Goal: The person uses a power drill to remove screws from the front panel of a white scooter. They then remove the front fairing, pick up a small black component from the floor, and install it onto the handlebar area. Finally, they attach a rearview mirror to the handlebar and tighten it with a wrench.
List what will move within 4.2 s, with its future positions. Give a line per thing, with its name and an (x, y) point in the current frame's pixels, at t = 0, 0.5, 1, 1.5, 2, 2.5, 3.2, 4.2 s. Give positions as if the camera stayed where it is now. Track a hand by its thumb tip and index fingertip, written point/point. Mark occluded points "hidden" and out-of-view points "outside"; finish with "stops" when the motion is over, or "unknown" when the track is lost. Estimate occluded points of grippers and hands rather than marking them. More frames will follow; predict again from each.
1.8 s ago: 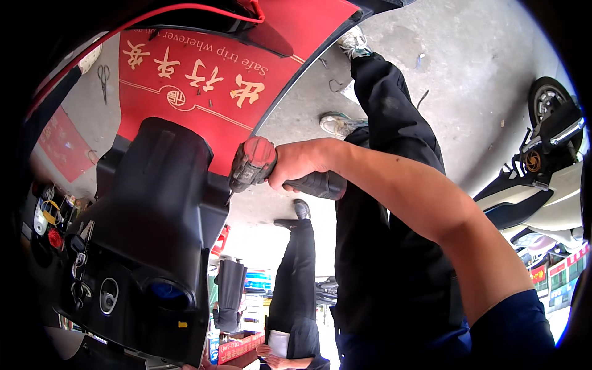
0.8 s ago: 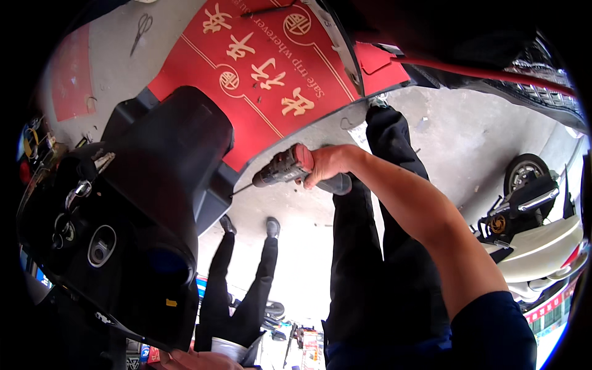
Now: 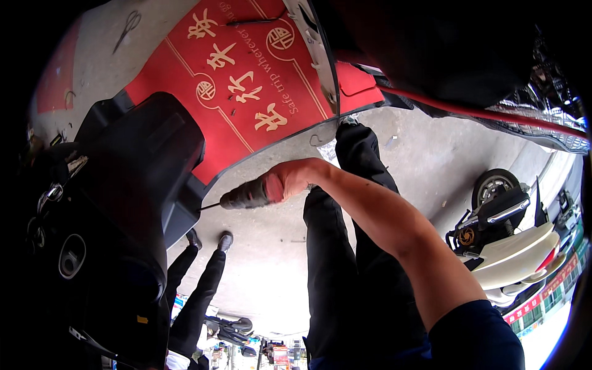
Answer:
red and black cordless drill: (259, 192) (278, 186) (260, 113) (262, 104) (262, 104) (262, 104) hidden hidden
black plastic front fairing panel: (316, 54) (316, 54) (316, 54) outside (251, 23) (260, 77) (335, 298) (143, 269)
left hand: outside/(132, 360) (136, 366)/(137, 356) (141, 355)/(137, 348) (156, 341)/(148, 338) (157, 336)/(149, 336) (163, 331)/(139, 318) (293, 328)/(293, 313) (111, 266)/(102, 254)
right hand: (274, 205)/(263, 194) (285, 175)/(277, 177) (280, 114)/(279, 84) (320, 118)/(344, 84) (303, 71)/(311, 64) (292, 163)/(318, 143) (280, 363)/(295, 356) (178, 298)/(182, 282)

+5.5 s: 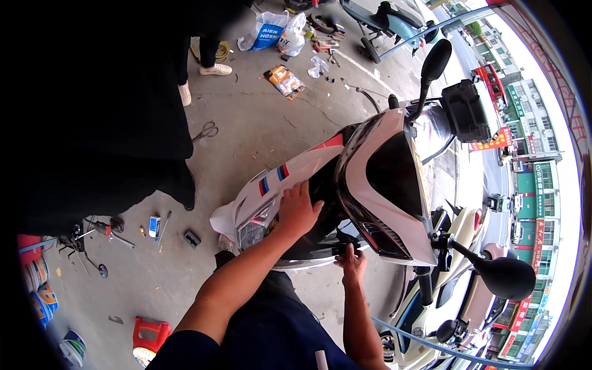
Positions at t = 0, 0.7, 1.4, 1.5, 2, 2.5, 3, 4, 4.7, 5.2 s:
red and black cordless drill: (340, 191) (340, 191) (340, 191) (340, 191) (340, 191) (340, 191) (340, 191) (340, 191) (332, 193) (359, 203)
black plastic front fairing panel: (319, 222) (312, 216) (308, 216) (307, 217) (314, 217) (312, 214) (309, 222) hidden hidden hidden
left hand: (320, 203)/(305, 181) (294, 236)/(287, 206) (281, 249)/(265, 223) (284, 247)/(266, 221) (287, 249)/(271, 224) (282, 245)/(275, 223) (304, 213)/(287, 199) (255, 215)/(248, 216) (328, 241)/(322, 240) (310, 204)/(308, 202)
right hand: (349, 243)/(347, 249) (349, 238)/(344, 246) (242, 261)/(244, 240) (211, 273)/(207, 246) (268, 229)/(265, 208) (285, 232)/(284, 212) (327, 277)/(331, 270) (382, 251)/(381, 249) (333, 198)/(329, 189) (361, 216)/(355, 203)

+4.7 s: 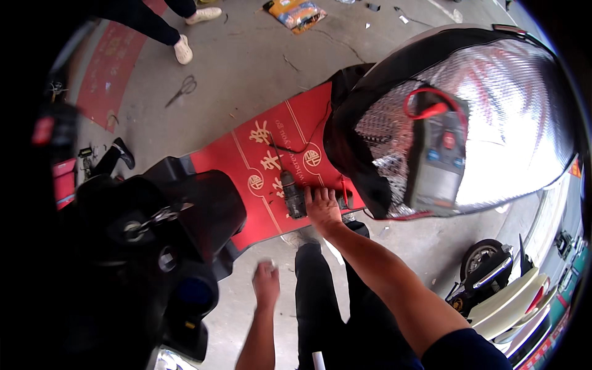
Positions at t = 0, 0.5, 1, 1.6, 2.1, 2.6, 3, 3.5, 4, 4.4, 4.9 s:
red and black cordless drill: (299, 199) (319, 241) (386, 267) (427, 364) outside (354, 364) (310, 339) (286, 339) (294, 347) (293, 346) (289, 343)
small dark screw: hidden (272, 200) (279, 218) (247, 300) (224, 327) hidden hidden hidden hidden hidden hidden
left hand: (276, 268)/(269, 263) (274, 202)/(271, 198) (273, 207)/(273, 207) (234, 301)/(243, 298) (210, 330)/(217, 326) (170, 357)/(170, 346) (166, 344)/(170, 337) (174, 340)/(174, 335) stops
right hand: (314, 203)/(311, 185) (332, 258)/(330, 232) (388, 295)/(384, 275) (411, 345)/(403, 333) (404, 358)/(392, 347) (339, 359)/(322, 349) (306, 351)/(288, 342) (303, 335)/(289, 317) (309, 328)/(277, 309) (301, 323)/(277, 306) (303, 336)/(299, 314)

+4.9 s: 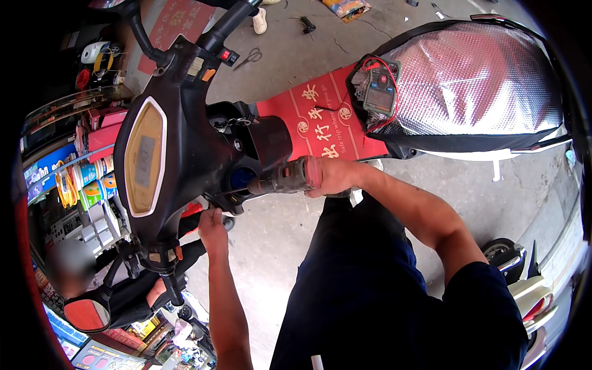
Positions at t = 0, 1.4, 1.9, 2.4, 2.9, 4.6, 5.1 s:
red and black cordless drill: (296, 178) (299, 177) (297, 186) (298, 176) (362, 208) (295, 116) (281, 115)
left hand: (218, 210)/(218, 213) (219, 211)/(219, 212) (219, 209)/(218, 210) (219, 210)/(219, 210) (225, 204)/(230, 195) (279, 293)/(273, 292) (276, 297)/(269, 297)
right hand: (307, 199)/(309, 187) (308, 196)/(312, 186) (310, 202)/(301, 191) (317, 191)/(315, 184) (369, 232)/(359, 210) (291, 130)/(290, 132) (277, 129)/(275, 128)

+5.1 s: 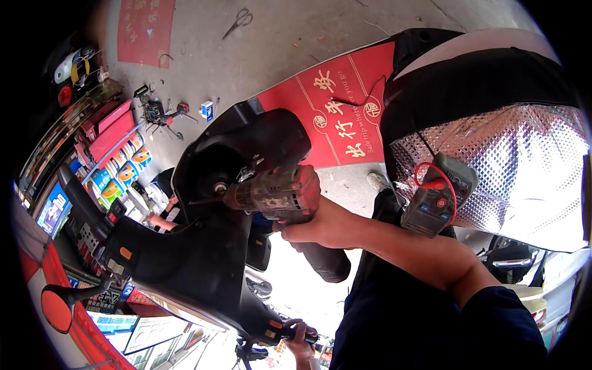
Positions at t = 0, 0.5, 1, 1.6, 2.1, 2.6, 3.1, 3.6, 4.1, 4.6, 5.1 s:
red and black cordless drill: (287, 202) (287, 196) (269, 198) (269, 188) (268, 187) (272, 190) (268, 188) (275, 199) (323, 167) (334, 206) (303, 262)
left hand: (303, 324)/(298, 322) (303, 324)/(298, 322) (305, 323)/(299, 320) (307, 320)/(302, 318) (309, 319)/(303, 316) (309, 319)/(304, 315) (311, 318)/(305, 314) (308, 318)/(302, 314) (310, 308)/(308, 305) (249, 306)/(235, 310) (317, 273)/(296, 259)
right hand: (285, 237)/(283, 225) (287, 235)/(279, 224) (279, 233)/(276, 220) (276, 226)/(276, 218) (278, 227)/(277, 217) (281, 227)/(279, 216) (283, 221)/(278, 209) (288, 224)/(277, 200) (327, 204)/(316, 177) (350, 221)/(346, 196) (316, 273)/(305, 254)

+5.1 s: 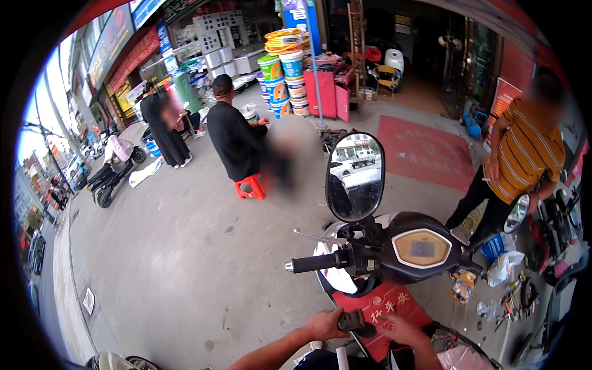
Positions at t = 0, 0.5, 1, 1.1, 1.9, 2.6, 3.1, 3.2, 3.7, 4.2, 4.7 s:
red and black cordless drill: (352, 322) (306, 351) (273, 367) (275, 361) (278, 365) (263, 366) (253, 366) (249, 360) (247, 344) (243, 357) hidden
multimeter with test leads: (438, 341) (438, 341) (438, 341) (438, 341) (438, 341) (438, 341) (438, 341) (438, 341) (438, 341) (434, 343) (418, 327)
left hand: (344, 335)/(340, 316) (294, 347)/(278, 339) outside/(263, 367) (283, 369)/(263, 364) outside/(268, 369) (276, 369)/(261, 363) (264, 365)/(251, 358) (262, 364)/(249, 356) (254, 357)/(242, 348) (250, 367)/(235, 358) (307, 341)/(293, 331)
right hand: (382, 331)/(382, 320) (470, 274)/(471, 256) (456, 273)/(461, 262) (457, 272)/(463, 263) (459, 272)/(463, 261) (260, 261)/(286, 230) (267, 262)/(287, 253) (265, 261)/(285, 253) (282, 283)/(290, 267) (439, 344)/(456, 335) (408, 332)/(415, 320)

